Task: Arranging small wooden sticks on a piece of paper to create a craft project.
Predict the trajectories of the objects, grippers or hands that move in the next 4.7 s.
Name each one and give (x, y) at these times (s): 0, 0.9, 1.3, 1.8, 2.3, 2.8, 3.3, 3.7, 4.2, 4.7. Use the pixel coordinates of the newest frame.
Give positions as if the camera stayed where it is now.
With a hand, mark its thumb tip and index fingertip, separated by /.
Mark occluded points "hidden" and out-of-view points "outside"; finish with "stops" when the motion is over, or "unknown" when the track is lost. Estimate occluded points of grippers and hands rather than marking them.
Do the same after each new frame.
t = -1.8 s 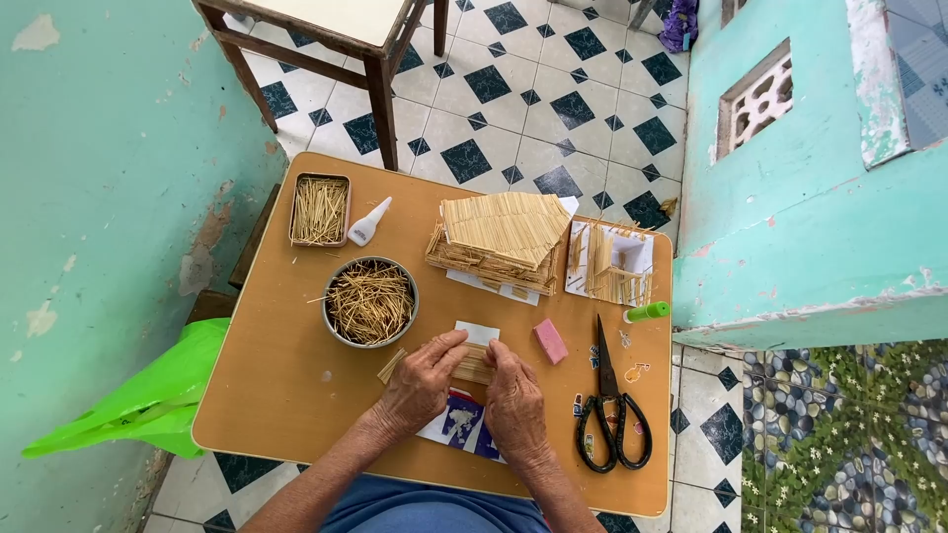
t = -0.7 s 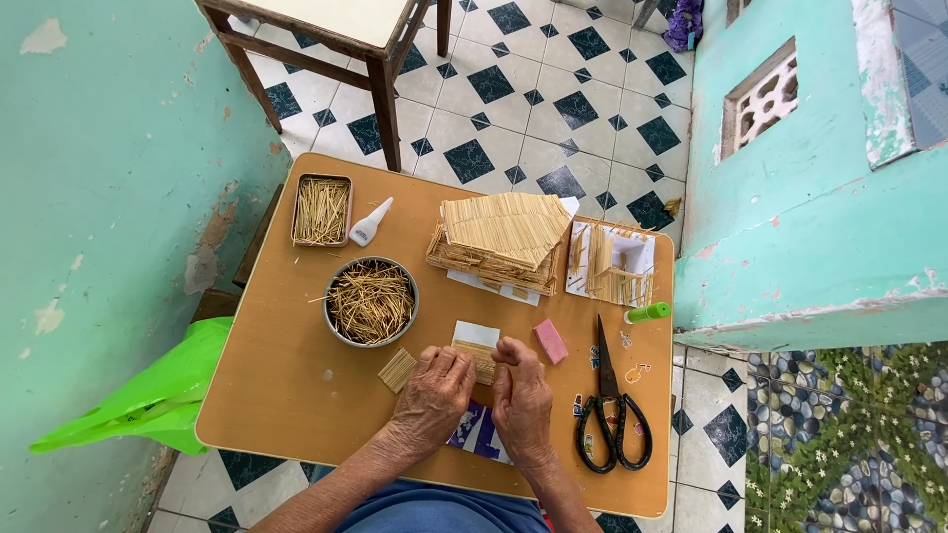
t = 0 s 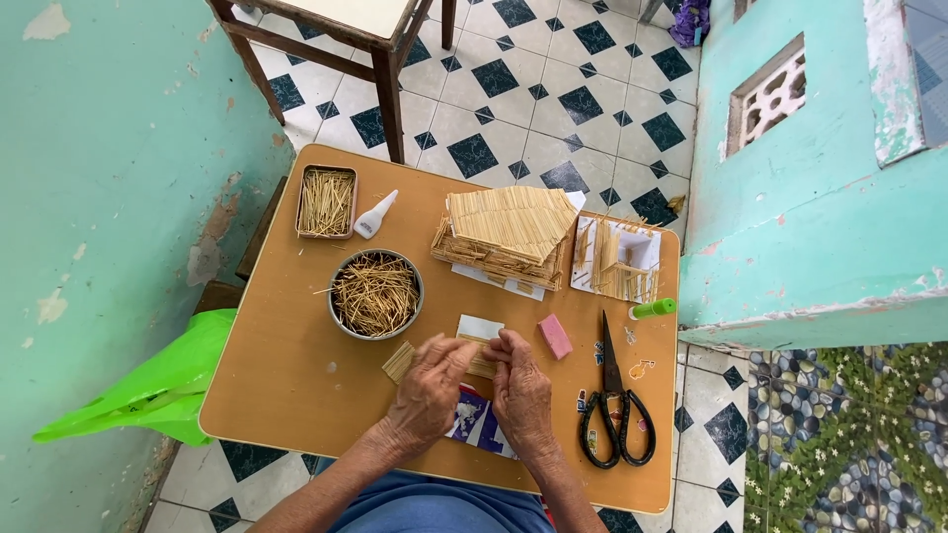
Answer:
left hand: (451, 380)/(475, 342) (460, 374)/(482, 340) (454, 372)/(475, 337) (446, 375)/(470, 340) (459, 376)/(471, 345) (383, 324)/(400, 301) (399, 290)/(402, 286) (397, 308)/(410, 291) (391, 305)/(404, 283) (393, 261)/(394, 258)
right hand: (499, 361)/(500, 334) (500, 361)/(497, 329) (498, 358)/(494, 330) (503, 353)/(500, 325) (488, 352)/(483, 338) (495, 359)/(488, 347) (500, 362)/(492, 352) (501, 366)/(495, 354) stops

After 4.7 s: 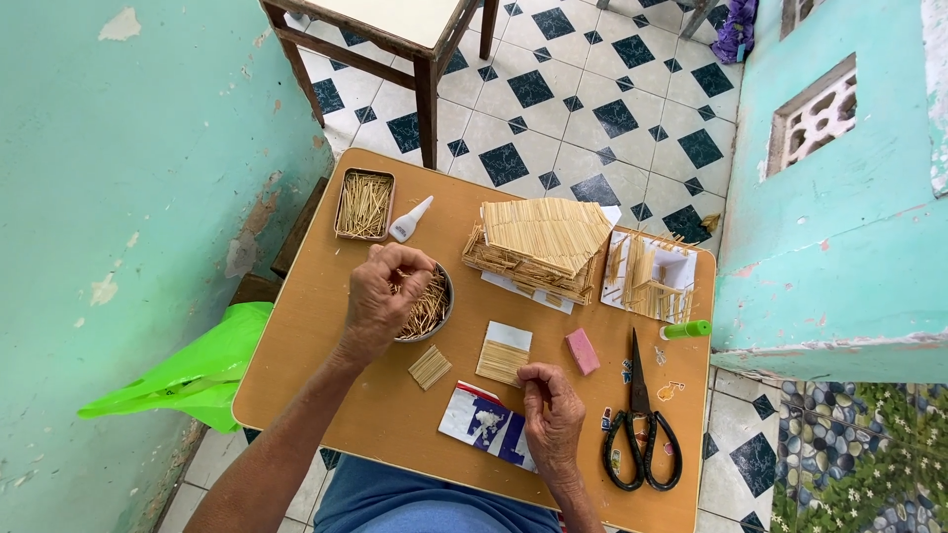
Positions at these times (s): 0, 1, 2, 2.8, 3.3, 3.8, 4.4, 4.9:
thin wooden stick: hidden hidden hidden (480, 331) (522, 350) (533, 352) (511, 346) (511, 346)
left hand: (427, 268)/(429, 265) (385, 272)/(389, 261) (451, 298)/(437, 294) (468, 299)/(463, 309) (514, 323)/(514, 328) (514, 329)/(521, 328) (497, 385)/(506, 362) (493, 380)/(508, 353)
right hand: (531, 380)/(524, 373) (539, 380)/(529, 376) (540, 381)/(530, 375) (530, 371)/(526, 361) (535, 372)/(535, 363) (548, 364)/(548, 363) (534, 347)/(534, 348) (531, 346)/(533, 347)

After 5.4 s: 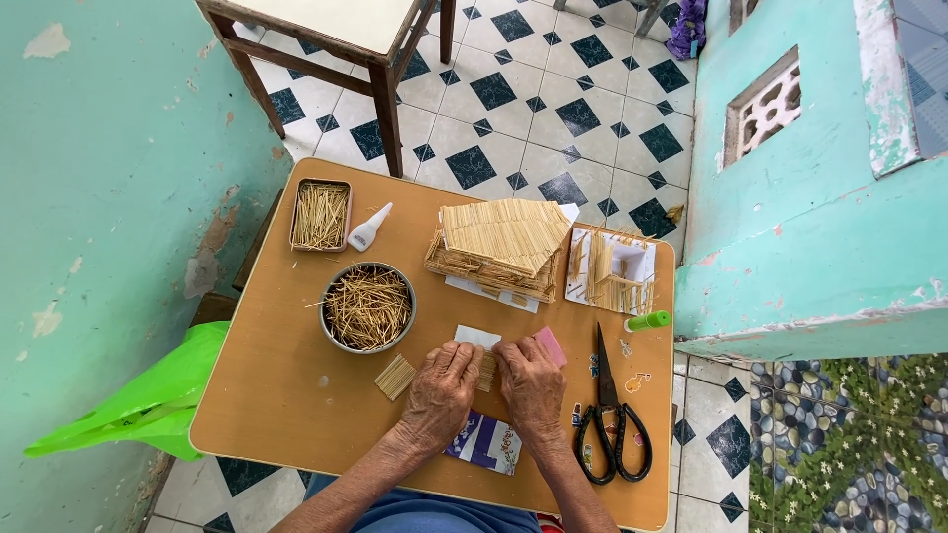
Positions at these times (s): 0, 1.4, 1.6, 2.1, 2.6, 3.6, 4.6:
right hand: (498, 350)/(499, 348) (507, 361)/(510, 345) (506, 360)/(512, 343) (508, 362)/(510, 343) (507, 361)/(510, 341) (505, 360)/(511, 336) (506, 357)/(517, 330)

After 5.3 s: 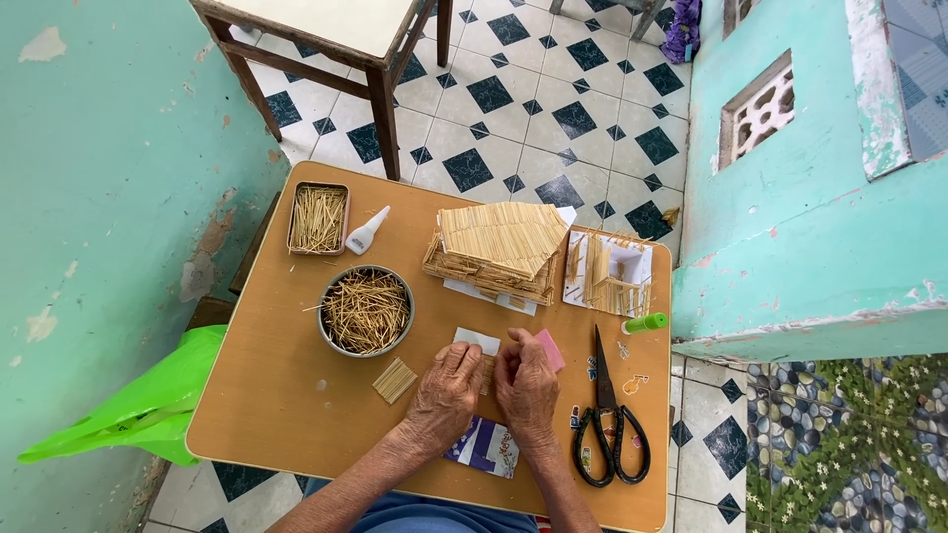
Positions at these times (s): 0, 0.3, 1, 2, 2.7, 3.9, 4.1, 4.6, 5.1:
right hand: (504, 354)/(511, 334) (507, 362)/(515, 340) (499, 370)/(512, 348) (495, 363)/(506, 335) (499, 366)/(502, 337) (494, 366)/(504, 339) (497, 365)/(505, 342) (494, 367)/(507, 345) (492, 328)/(489, 313)

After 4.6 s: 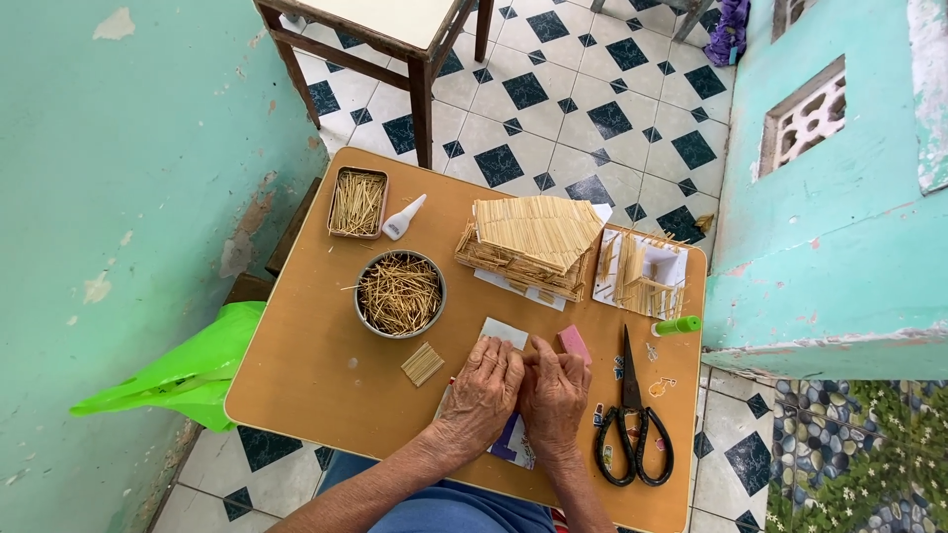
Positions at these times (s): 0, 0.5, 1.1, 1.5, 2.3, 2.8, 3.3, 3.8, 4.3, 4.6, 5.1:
left hand: (506, 380)/(516, 348) (505, 370)/(517, 342) (502, 376)/(520, 349) (495, 367)/(517, 348) (499, 369)/(515, 346) (501, 371)/(513, 346) (499, 373)/(519, 335) (486, 384)/(509, 351) (487, 376)/(489, 362) (478, 369)/(484, 358) (472, 378)/(474, 366)
right hand: (522, 359)/(536, 337) (523, 318)/(522, 304) (547, 356)/(543, 327) (529, 359)/(529, 336) (536, 358)/(532, 341) (539, 350)/(536, 335) (450, 295)/(446, 276) (437, 279)/(426, 269) (456, 297)/(461, 274) (458, 303)/(463, 284) (407, 266)/(396, 252)

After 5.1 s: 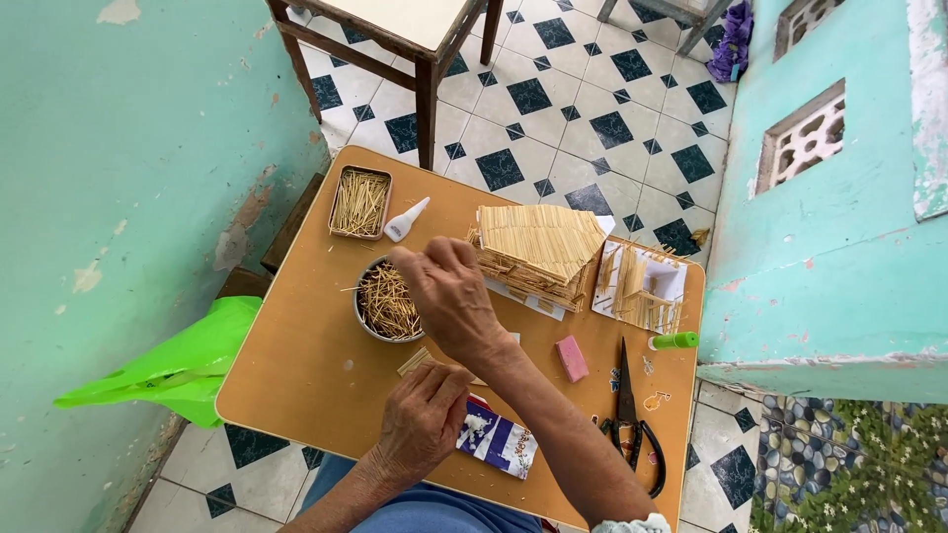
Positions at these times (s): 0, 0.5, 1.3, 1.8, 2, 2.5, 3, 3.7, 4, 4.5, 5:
left hand: (470, 387)/(472, 374) (397, 339)/(394, 322) (406, 296)/(398, 298) (403, 289)/(397, 293) (405, 289)/(397, 293) (402, 287)/(396, 292) (403, 325)/(410, 303) (387, 297)/(407, 303) (390, 307)/(402, 295) (392, 299)/(408, 291) (421, 337)/(428, 301)
right hand: (408, 270)/(399, 257) (427, 264)/(410, 251) (436, 320)/(425, 290) (440, 299)/(436, 278) (441, 284)/(442, 262) (445, 258)/(450, 241) (431, 261)/(428, 257) (421, 319)/(394, 297) (399, 319)/(375, 315) (412, 320)/(392, 311) (434, 307)/(427, 296)

